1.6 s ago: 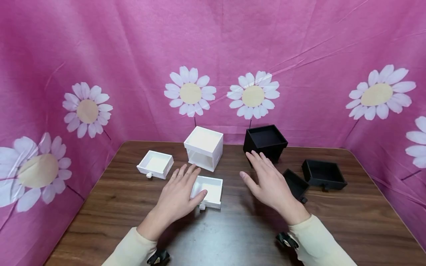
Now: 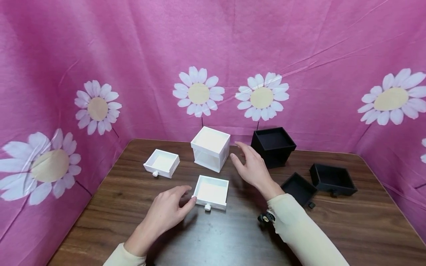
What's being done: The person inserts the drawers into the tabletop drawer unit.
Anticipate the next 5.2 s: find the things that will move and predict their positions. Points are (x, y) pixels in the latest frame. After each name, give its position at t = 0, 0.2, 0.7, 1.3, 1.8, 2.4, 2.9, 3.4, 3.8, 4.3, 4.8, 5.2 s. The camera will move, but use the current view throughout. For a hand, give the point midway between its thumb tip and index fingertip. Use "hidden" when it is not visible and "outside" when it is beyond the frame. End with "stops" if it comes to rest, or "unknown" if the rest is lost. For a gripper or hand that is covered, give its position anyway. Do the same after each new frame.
small white drawer with knob: (211, 192) (211, 192) (211, 192) (211, 192) (211, 192) (211, 192) (211, 191) (211, 191) (209, 191) (205, 187) (201, 180) (199, 176)
left hand: (196, 195) (195, 199) (203, 209) (208, 213) (211, 213) (212, 214) (212, 214) (211, 212) (210, 208) (205, 205) (202, 196) (200, 190)
right hand: (237, 149) (235, 148) (232, 143) (229, 140) stops

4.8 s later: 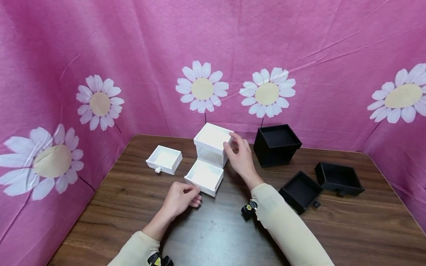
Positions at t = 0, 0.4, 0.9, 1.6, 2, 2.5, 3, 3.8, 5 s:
small white drawer with knob: (204, 177) (202, 173) (202, 170) (204, 167) (205, 165) (206, 164) (208, 162) (210, 158) (212, 155)
left hand: (204, 193) (203, 188) (203, 184) (205, 181) (205, 179) (206, 178) (209, 177) (211, 170) (214, 165)

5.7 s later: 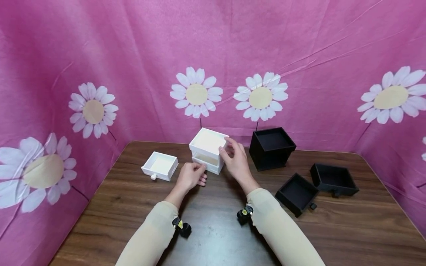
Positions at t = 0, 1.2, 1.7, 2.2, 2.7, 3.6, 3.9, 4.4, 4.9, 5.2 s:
left hand: (210, 169) (185, 179) (169, 182) (160, 181) (157, 180) (158, 181) (158, 179) (156, 178) (156, 181) (160, 183)

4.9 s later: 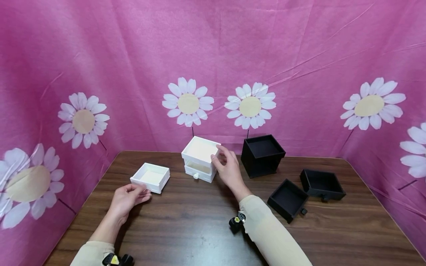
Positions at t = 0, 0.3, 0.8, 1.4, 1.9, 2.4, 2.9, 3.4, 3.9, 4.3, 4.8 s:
small white drawer with knob: (150, 177) (155, 179) (161, 181) (170, 181) (176, 179) (181, 177) (187, 176) (190, 175) stops
left hand: (148, 190) (151, 192) (158, 195) (167, 195) (173, 193) (178, 191) (184, 190) (188, 188) (190, 187) stops

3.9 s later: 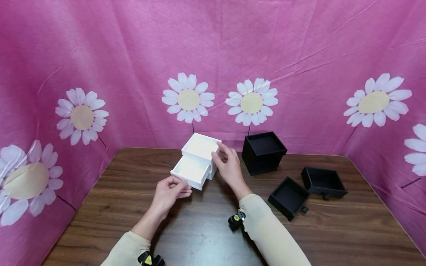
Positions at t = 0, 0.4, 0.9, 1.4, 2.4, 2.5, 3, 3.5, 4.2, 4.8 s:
small white drawer with knob: (191, 171) (192, 171) (192, 170) (194, 168) (199, 160) stops
left hand: (190, 185) (191, 185) (191, 185) (193, 180) (199, 170) (199, 170) (201, 166) (200, 168) (197, 177) (203, 181)
right hand: (218, 149) (219, 149) (219, 149) (219, 149) (219, 149) (219, 149) (219, 148) (219, 148) (221, 149) (228, 154)

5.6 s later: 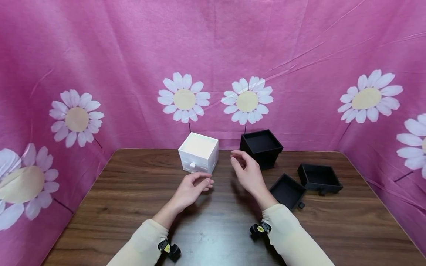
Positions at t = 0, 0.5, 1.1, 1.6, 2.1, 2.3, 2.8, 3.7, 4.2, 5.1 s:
left hand: (215, 180) (224, 180) (233, 176) (236, 172) (243, 166) (245, 163) (248, 155) (251, 144) (253, 141) (255, 142)
right hand: (235, 156) (244, 158) (256, 161) (266, 166) (278, 171) (284, 173) (298, 181) (314, 193) (319, 197) (313, 207)

